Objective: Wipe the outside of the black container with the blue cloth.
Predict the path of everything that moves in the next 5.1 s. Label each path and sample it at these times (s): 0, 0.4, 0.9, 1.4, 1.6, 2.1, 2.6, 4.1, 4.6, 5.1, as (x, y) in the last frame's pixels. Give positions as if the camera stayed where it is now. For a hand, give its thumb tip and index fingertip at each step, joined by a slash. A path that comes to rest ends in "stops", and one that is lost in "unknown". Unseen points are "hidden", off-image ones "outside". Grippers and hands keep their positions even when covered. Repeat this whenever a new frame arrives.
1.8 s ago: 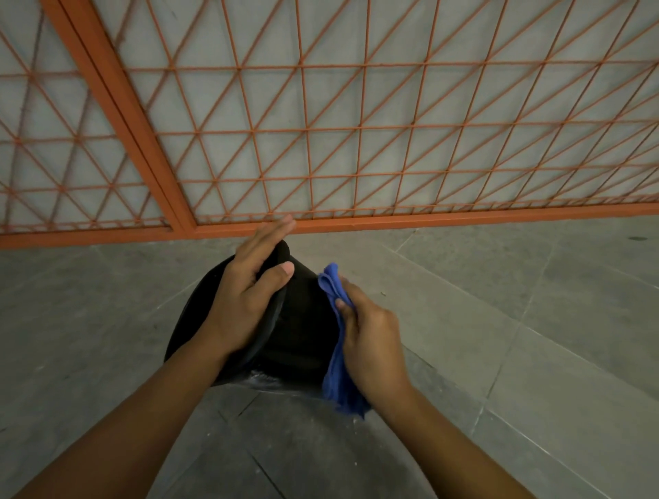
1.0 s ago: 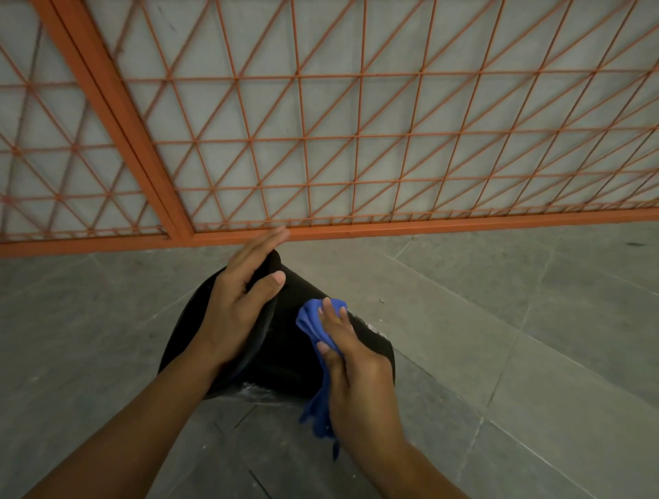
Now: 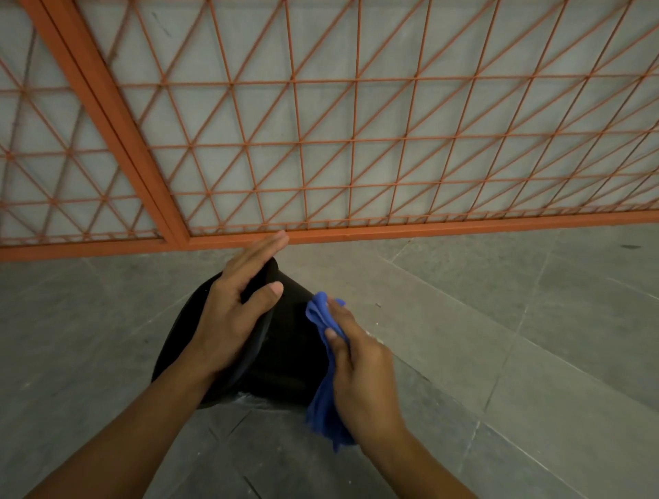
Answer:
black plastic bin: (268, 340) (269, 338) (271, 341) (269, 342) (268, 343) (271, 339) (273, 345) (270, 363) stops
blue cloth: (326, 372) (338, 374) (357, 387) (355, 380) (369, 393) (371, 386) (381, 403) (320, 387) (311, 359) (332, 377)
left hand: (280, 281)/(287, 235) (276, 279)/(284, 234) (280, 282)/(287, 235) (274, 282)/(283, 237) (272, 282)/(281, 237) (280, 279)/(290, 235) (273, 282)/(284, 239) (291, 310)/(292, 250) (281, 296)/(284, 243) (281, 302)/(287, 246)
right hand: (327, 324)/(320, 294) (345, 321)/(333, 297) (362, 337)/(354, 312) (360, 327)/(350, 312) (371, 341)/(360, 324) (377, 332)/(363, 333) (384, 347)/(372, 348) (317, 331)/(308, 291) (304, 297)/(286, 281) (329, 320)/(311, 311)

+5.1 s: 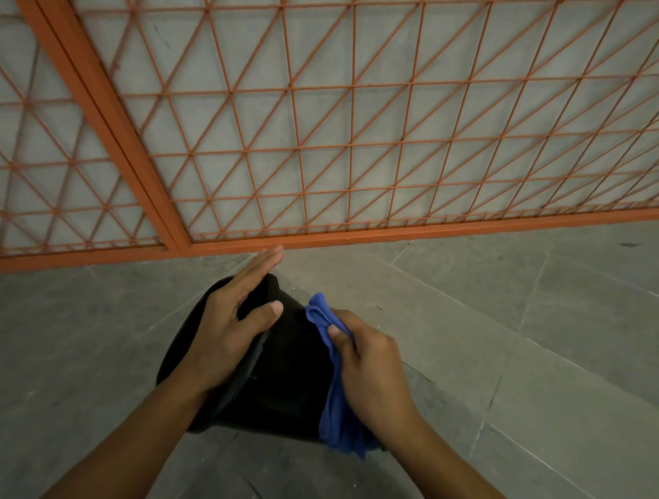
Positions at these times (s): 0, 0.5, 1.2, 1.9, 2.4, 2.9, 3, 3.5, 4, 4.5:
black plastic bin: (270, 363) (272, 364) (282, 373) (292, 381) (303, 380) (302, 372) (307, 371) (301, 375) (302, 370) (302, 361)
blue cloth: (335, 379) (369, 394) (390, 424) (384, 453) (358, 447) (356, 422) (356, 443) (356, 413) (359, 468) (365, 441)
left hand: (283, 304)/(288, 249) (265, 296)/(276, 248) (287, 299)/(295, 264) (325, 311)/(304, 263) (340, 323)/(327, 263) (341, 319)/(337, 266) (347, 312)/(353, 273) (316, 305)/(286, 247) (323, 308)/(300, 247) (340, 306)/(315, 245)
right hand: (330, 322)/(312, 313) (363, 341)/(348, 346) (405, 372)/(391, 383) (393, 427)/(398, 401) (352, 438)/(364, 385) (354, 396)/(365, 350) (349, 416)/(375, 379) (354, 393)/(359, 355) (348, 429)/(343, 380) (367, 414)/(375, 369)

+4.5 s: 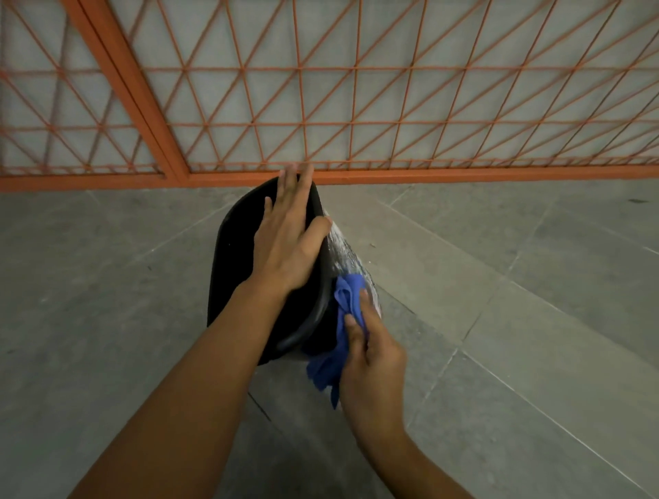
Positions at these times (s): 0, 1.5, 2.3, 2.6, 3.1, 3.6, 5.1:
black plastic bin: (286, 270) (299, 276) stops
blue cloth: (338, 336) (344, 325) (352, 351) (351, 349) (346, 363) (356, 347) (351, 336)
left hand: (325, 218)/(305, 160) (325, 220)/(315, 163) (325, 214)/(313, 164) (324, 213)/(312, 163) (324, 218)/(316, 164) (322, 209)/(317, 173) (322, 205)/(314, 163)
right hand: (342, 316)/(353, 276) (348, 319)/(358, 280) (365, 312)/(362, 282) (367, 310)/(365, 279) (359, 329)/(360, 292) (369, 313)/(366, 285) (356, 306)/(363, 270)

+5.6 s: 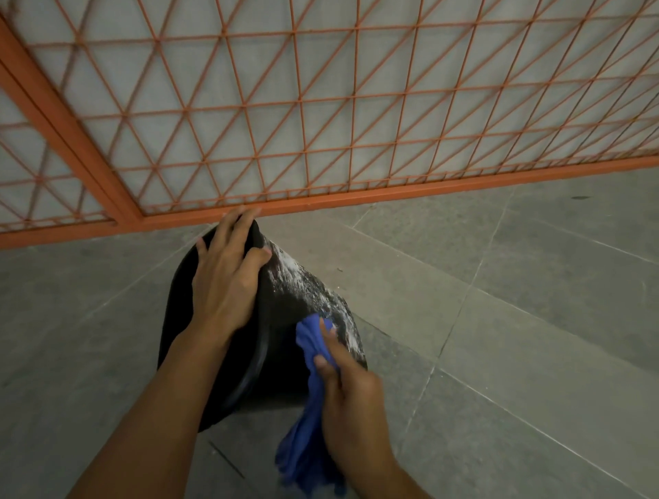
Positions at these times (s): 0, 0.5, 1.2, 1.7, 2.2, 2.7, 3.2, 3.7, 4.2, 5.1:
blue cloth: (310, 409) (307, 368) (310, 368) (290, 400) (313, 373) (330, 400) (324, 384) (345, 389) (340, 412) (360, 393)
left hand: (267, 248)/(259, 202) (278, 248)/(271, 201) (275, 249)/(271, 203) (273, 251)/(263, 197) (279, 252)/(278, 206) (279, 247)/(272, 197) (263, 250)/(259, 201) (263, 248)/(256, 199) (264, 249)/(263, 199) (270, 247)/(268, 200)
right hand: (318, 353)/(319, 317) (309, 343)/(316, 300) (304, 355)/(315, 310) (291, 353)/(300, 310) (308, 369)/(317, 326) (343, 350)/(340, 326) (329, 364)/(329, 331) (361, 355)/(359, 328) (354, 353)/(349, 327) (369, 348)/(360, 356)

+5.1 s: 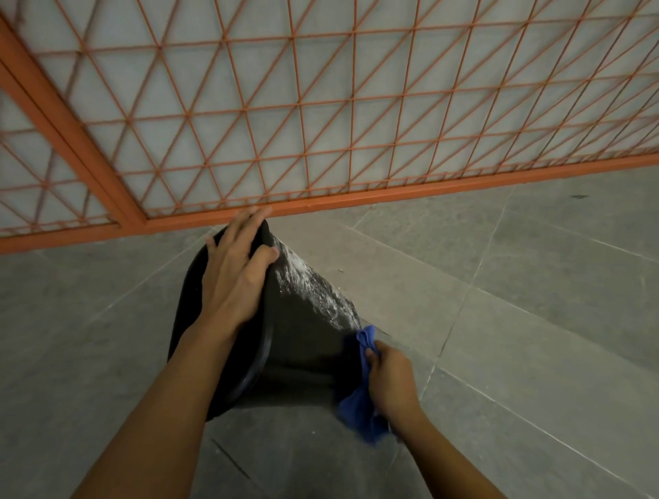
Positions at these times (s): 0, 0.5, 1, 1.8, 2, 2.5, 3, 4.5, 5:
blue cloth: (361, 392) (348, 404) (397, 384) (402, 367) (380, 367) (407, 366) (309, 320) (300, 323) (306, 336)
left hand: (272, 249)/(269, 203) (277, 248)/(274, 201) (286, 245)/(282, 200) (279, 246)/(277, 201) (278, 244)/(277, 201) (272, 245)/(270, 201) (275, 241)/(276, 201) (277, 237)/(280, 203) (280, 240)/(281, 202)
right hand: (370, 347)/(362, 356) (354, 345)/(343, 338) (399, 346)/(383, 356) (420, 330)/(411, 327) (402, 328)/(393, 327) (408, 329)/(401, 329) (299, 339)/(312, 291) (295, 333)/(297, 286) (292, 355)/(298, 301)

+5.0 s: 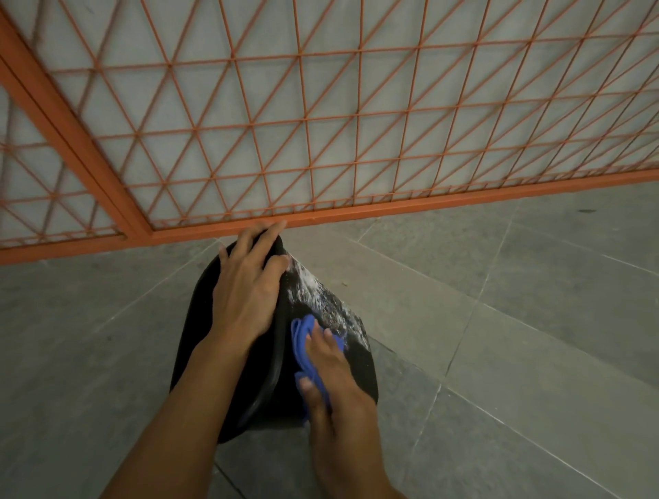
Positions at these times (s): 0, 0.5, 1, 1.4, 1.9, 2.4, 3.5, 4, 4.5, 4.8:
blue cloth: (309, 356) (316, 336) (310, 348) (304, 320) (317, 343) (304, 376) (328, 368) (345, 395) (359, 386) (364, 392)
left hand: (284, 255)/(286, 217) (286, 252)/(286, 214) (287, 251)/(287, 214) (281, 249)/(287, 223) (280, 249)/(281, 215) (280, 255)/(280, 216) (276, 255)/(278, 218) (275, 256)/(278, 219) (266, 258)/(268, 220) (270, 258)/(272, 222)
right hand: (294, 376)/(301, 319) (311, 333)/(311, 297) (303, 339)/(296, 299) (299, 321)/(295, 285) (311, 331)/(310, 296) (290, 376)/(294, 330) (325, 348)/(327, 313) (342, 360)/(345, 329) (361, 350)/(360, 331) (367, 357)/(365, 339)

